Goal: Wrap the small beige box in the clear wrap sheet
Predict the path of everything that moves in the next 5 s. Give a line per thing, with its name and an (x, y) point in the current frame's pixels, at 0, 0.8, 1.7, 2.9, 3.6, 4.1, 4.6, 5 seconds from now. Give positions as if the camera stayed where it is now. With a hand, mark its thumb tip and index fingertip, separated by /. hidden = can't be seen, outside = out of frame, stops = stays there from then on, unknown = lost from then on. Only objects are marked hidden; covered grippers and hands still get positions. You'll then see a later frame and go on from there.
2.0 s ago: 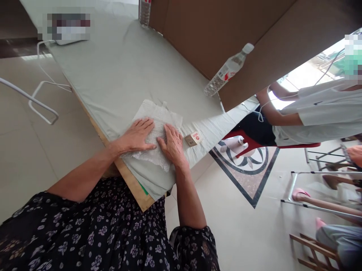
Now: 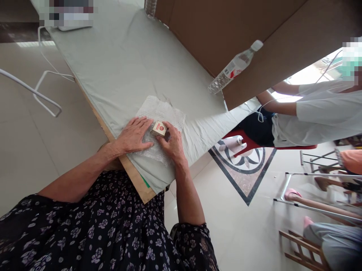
clear wrap sheet: (159, 128) (160, 125) (160, 122) (163, 117) (163, 119) (159, 118) (162, 115) (168, 117)
left hand: (152, 142)/(153, 122) (144, 146)/(148, 138) (148, 140)/(148, 143) (160, 126)/(155, 126) (155, 125)/(153, 121) (141, 121)/(136, 113) (146, 121)/(141, 123) (156, 121)/(155, 122)
right hand: (158, 136)/(160, 123) (162, 146)/(159, 148) (159, 135)/(157, 124) (167, 127)/(169, 131) (160, 135)/(155, 128) (155, 133)/(154, 130) (155, 132)/(154, 130) (154, 136)/(156, 131)

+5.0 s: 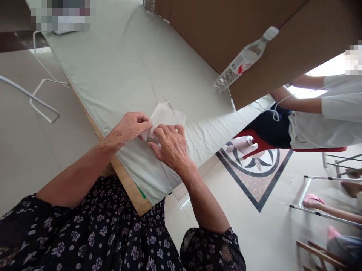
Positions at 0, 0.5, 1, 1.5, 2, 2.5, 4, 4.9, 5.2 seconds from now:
clear wrap sheet: (165, 120) (170, 128) (165, 128) (166, 125) (164, 121) (159, 121) (163, 124) (159, 139) (156, 141)
left hand: (151, 125)/(150, 126) (155, 133)/(157, 134) (155, 137)/(160, 135) (157, 139)/(163, 136) (159, 138)/(166, 124) (153, 140)/(161, 123) (158, 136)/(162, 133) (156, 134)/(155, 132) (145, 146)/(156, 129)
right hand: (150, 141)/(152, 136) (183, 145)/(189, 140) (170, 138)/(184, 126) (171, 136)/(180, 121) (162, 132)/(171, 118) (162, 141)/(157, 121) (161, 118)/(161, 119) (158, 146)/(155, 134) (157, 144)/(154, 133)

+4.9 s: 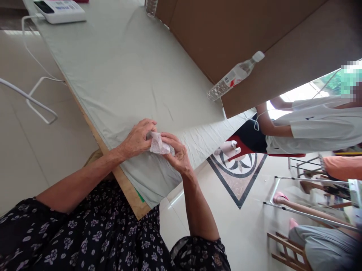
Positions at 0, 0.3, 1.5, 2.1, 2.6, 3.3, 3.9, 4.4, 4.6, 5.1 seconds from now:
small beige box: hidden hidden (153, 145) (153, 146) (154, 145) (155, 144) (153, 142) (153, 140) (153, 140) (156, 131)
clear wrap sheet: (159, 144) (156, 145) (155, 140) (155, 140) (157, 140) (156, 139) (153, 142) (153, 141) (153, 140) (156, 131)
left hand: (156, 138)/(154, 137) (145, 150)/(155, 133) (155, 146)/(159, 123) (155, 147)/(159, 123) (158, 141)/(157, 121) (157, 137)/(156, 120) (156, 132)/(157, 125) (150, 135)/(151, 120) (147, 147)/(152, 120) (150, 137)/(154, 113)
right hand: (158, 151)/(155, 138) (157, 148)/(154, 137) (159, 140)/(156, 136) (157, 143)/(155, 137) (158, 142)/(170, 123) (161, 122)/(163, 115) (156, 147)/(150, 143) (157, 150)/(170, 126) (148, 153)/(162, 123) (153, 140)/(162, 119)

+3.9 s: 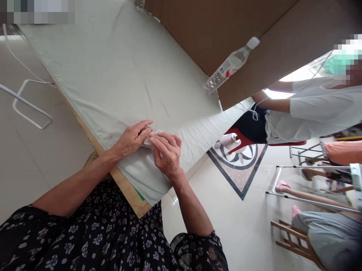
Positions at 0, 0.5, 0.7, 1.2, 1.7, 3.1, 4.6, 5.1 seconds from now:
small beige box: (150, 140) (151, 138) (151, 138) (154, 129) (153, 127) (149, 136) (155, 126) (155, 126)
clear wrap sheet: (150, 139) (151, 138) (150, 138) (154, 129) (153, 127) (159, 121) (157, 117) (158, 116)
left hand: (153, 129)/(154, 122) (147, 132)/(148, 117) (144, 145)/(149, 118) (147, 134)/(151, 110) (150, 132)/(148, 110) (159, 118)/(160, 111) (130, 110)/(130, 110) (144, 123)/(146, 101)
right hand: (154, 144)/(148, 141) (155, 148)/(167, 122) (147, 151)/(159, 120) (151, 137)/(159, 115) (160, 129)/(159, 124) (176, 83)/(175, 90) (179, 114)/(182, 110) (169, 129)/(167, 122)

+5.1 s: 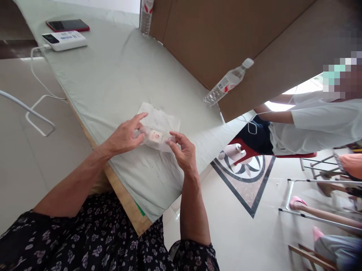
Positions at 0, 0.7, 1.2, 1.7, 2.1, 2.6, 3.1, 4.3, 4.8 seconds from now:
small beige box: (155, 138) (164, 136) (191, 146) (194, 145) (194, 145) (167, 140) (150, 139) stops
clear wrap sheet: (158, 129) (154, 136) (156, 137) (154, 135) (154, 135) (153, 134) (153, 132) (150, 136) (153, 129)
left hand: (145, 135)/(147, 114) (146, 159)/(147, 132) (151, 150)/(155, 130) (148, 147)/(150, 125) (142, 153)/(145, 132) (142, 154)/(144, 130) (143, 154)/(144, 130) (135, 154)/(139, 135) (146, 144)/(145, 146)
right hand: (168, 141)/(167, 134) (163, 141)/(167, 128) (183, 143)/(186, 132) (157, 141)/(161, 130) (169, 141)/(170, 132) (171, 145)/(175, 133) (151, 144)/(152, 132) (148, 168)/(145, 165) (156, 145)/(154, 147)

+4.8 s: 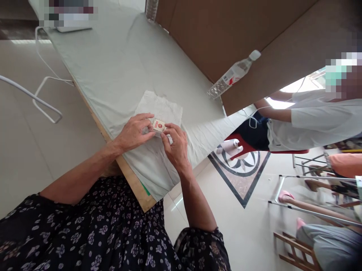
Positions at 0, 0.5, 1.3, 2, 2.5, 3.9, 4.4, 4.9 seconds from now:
clear wrap sheet: (160, 117) (161, 114) (162, 117) (161, 117) (159, 115) (168, 118) (170, 123) (169, 121)
left hand: (154, 132)/(152, 133) (158, 122)/(153, 124) (158, 124)/(154, 125) (147, 125)/(149, 118) (140, 119)/(137, 116) (156, 124)/(157, 124) (158, 128)/(159, 129) (157, 129)/(161, 129)
right hand: (163, 132)/(161, 135) (162, 121)/(161, 126) (172, 121)/(169, 122) (156, 134)/(153, 127) (153, 131)/(152, 127) (162, 132)/(155, 132) (182, 138)/(183, 132) (170, 130)/(182, 120)

